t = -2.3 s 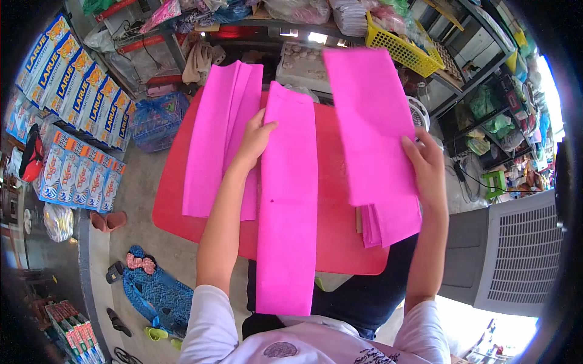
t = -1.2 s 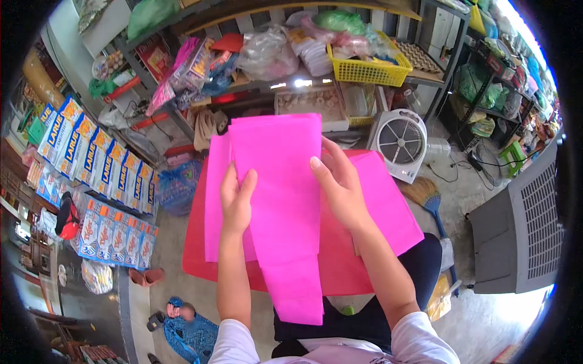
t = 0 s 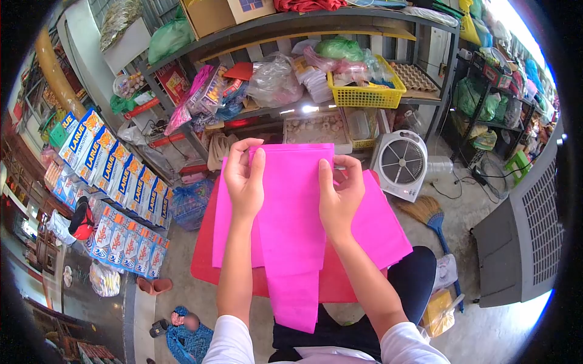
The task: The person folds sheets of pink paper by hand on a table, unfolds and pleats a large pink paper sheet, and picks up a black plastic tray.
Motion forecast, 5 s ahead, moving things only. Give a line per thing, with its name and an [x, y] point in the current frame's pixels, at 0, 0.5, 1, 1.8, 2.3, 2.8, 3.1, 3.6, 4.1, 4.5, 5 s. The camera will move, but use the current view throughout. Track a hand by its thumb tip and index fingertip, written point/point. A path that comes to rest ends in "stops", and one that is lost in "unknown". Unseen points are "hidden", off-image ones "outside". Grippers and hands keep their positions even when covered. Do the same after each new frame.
long pink paper sheet: [293, 287] [293, 289] [293, 286] [292, 242] [288, 229] [315, 225] [331, 218] [341, 227] [342, 231] [341, 229] [337, 232]
folded pink paper sheet: [291, 207] [291, 209] [293, 205] [334, 186] [353, 220] [372, 238] stops
left hand: [262, 151]/[259, 142] [261, 153]/[261, 145] [255, 152]/[266, 146] [271, 201]/[278, 200] [260, 201]/[266, 194] [307, 169]/[304, 163] [323, 150]/[320, 147] [327, 154]/[321, 151] [324, 158]/[319, 153] [317, 160]/[313, 157] [311, 159]/[311, 162]
right hand: [325, 163]/[331, 158] [326, 158]/[328, 164] [326, 154]/[326, 158] [369, 143]/[366, 147] [370, 174]/[378, 165] [346, 184]/[348, 163] [367, 172]/[370, 153] [379, 173]/[379, 170] [377, 180]/[374, 179] [376, 183]/[371, 179] [372, 183]/[369, 179]

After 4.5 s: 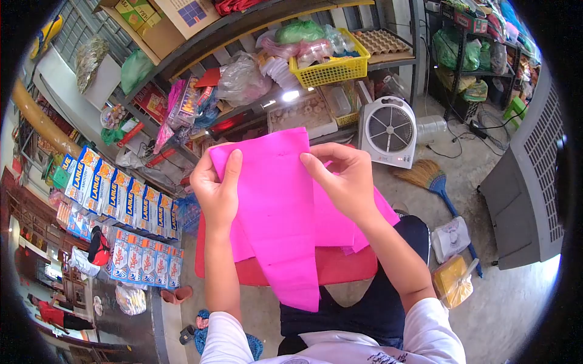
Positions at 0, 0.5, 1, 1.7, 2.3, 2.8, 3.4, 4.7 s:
left hand: [237, 152]/[237, 149] [230, 151]/[236, 154] [231, 151]/[237, 146] [225, 149]/[235, 147] [235, 141]/[239, 134] [204, 129]/[213, 125] [237, 138]/[237, 133] [257, 130]/[262, 127]
right hand: [306, 159]/[304, 156] [302, 159]/[303, 156] [307, 143]/[304, 140] [305, 138]/[305, 143] [302, 140]/[295, 146] [280, 134]/[280, 139] [287, 131]/[285, 132] [264, 123]/[268, 115]

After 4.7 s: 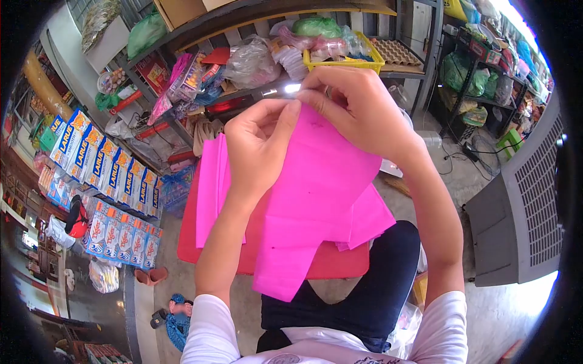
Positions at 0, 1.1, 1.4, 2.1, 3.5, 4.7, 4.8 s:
long pink paper sheet: [314, 196] [313, 194] [319, 190] [326, 184] [332, 204] [258, 241] [249, 246]
left hand: [297, 107]/[300, 105] [290, 148]/[294, 149] [290, 176]/[293, 175] [285, 210]/[284, 209] [257, 238]/[258, 241] [187, 283]/[192, 285] [183, 284]/[188, 287]
right hand: [309, 100]/[311, 94] [303, 96]/[303, 89] [319, 80]/[321, 76] [336, 66]/[337, 66] [395, 112]/[398, 117] [275, 170]/[275, 158] [237, 218]/[231, 198]

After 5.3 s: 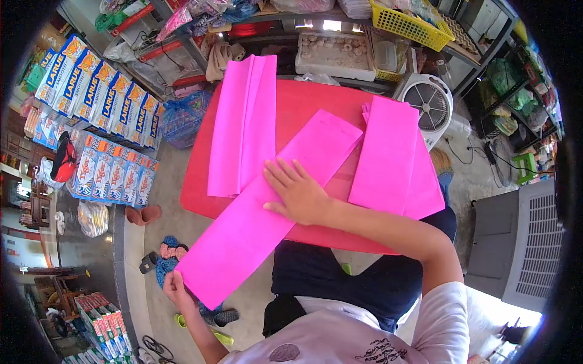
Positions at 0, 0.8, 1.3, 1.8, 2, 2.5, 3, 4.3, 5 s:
long pink paper sheet: [264, 207] [267, 202] [268, 204] [268, 206] [265, 206] [290, 206] [309, 214] [319, 210] [327, 206]
left hand: [174, 270]/[180, 276] [176, 269]/[183, 272] [178, 267]/[185, 267] [171, 269]/[183, 266] [170, 272]/[183, 268] [223, 278]/[242, 279] [283, 284]/[291, 283] [328, 300]/[346, 293] [305, 171]/[305, 173]
right hand: [266, 207]/[268, 169] [305, 119]/[323, 90] [275, 185]/[285, 148] [279, 257]/[271, 240] [267, 294]/[268, 281] [294, 253]/[289, 260] [344, 271]/[344, 248] [352, 266]/[339, 250] [356, 257]/[358, 245]

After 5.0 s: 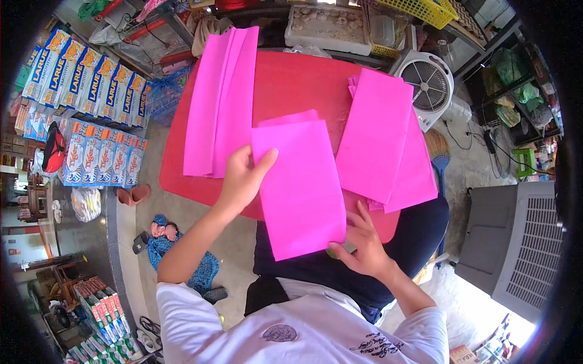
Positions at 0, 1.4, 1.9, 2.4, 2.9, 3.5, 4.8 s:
long pink paper sheet: [301, 188] [305, 183] [305, 186] [304, 191] [305, 193] [306, 193] [292, 198]
left hand: [275, 151]/[277, 152] [263, 213]/[257, 201] [288, 248]/[290, 251] [288, 251]/[282, 259] [291, 253]/[283, 260] [301, 241]/[302, 240] [291, 244]/[293, 248]
right hand: [333, 245]/[336, 233] [338, 241]/[326, 242] [339, 241]/[326, 243] [338, 248]/[334, 247] [341, 248]/[339, 247] [341, 248]/[340, 248] [362, 194]/[352, 204]

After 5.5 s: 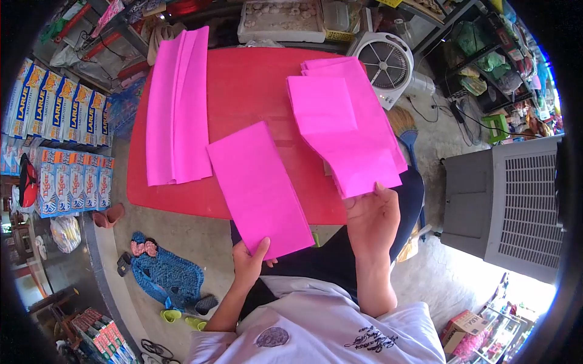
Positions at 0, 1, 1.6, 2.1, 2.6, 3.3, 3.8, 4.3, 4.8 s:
long pink paper sheet: [260, 191] [228, 184] [230, 200] [259, 197] [252, 213] [251, 216] [252, 216] [254, 210] [257, 218]
folded pink paper sheet: [340, 136] [261, 163] [256, 173] [303, 121] [298, 132] stops
left hand: [267, 239]/[271, 242] [267, 239]/[270, 241] [268, 237]/[269, 241] [266, 242]/[269, 246] [253, 261]/[254, 261] [254, 263]/[252, 265] [243, 256]/[248, 256] [235, 227]/[242, 228] [239, 237]/[246, 239]
right hand: [382, 185]/[372, 166] [291, 237]/[295, 228] [291, 229]/[284, 217] [363, 150]/[357, 139] [298, 238]/[303, 228] [283, 226]/[293, 223] [290, 224]/[294, 222] [291, 224]/[296, 223] [279, 197]/[291, 191]

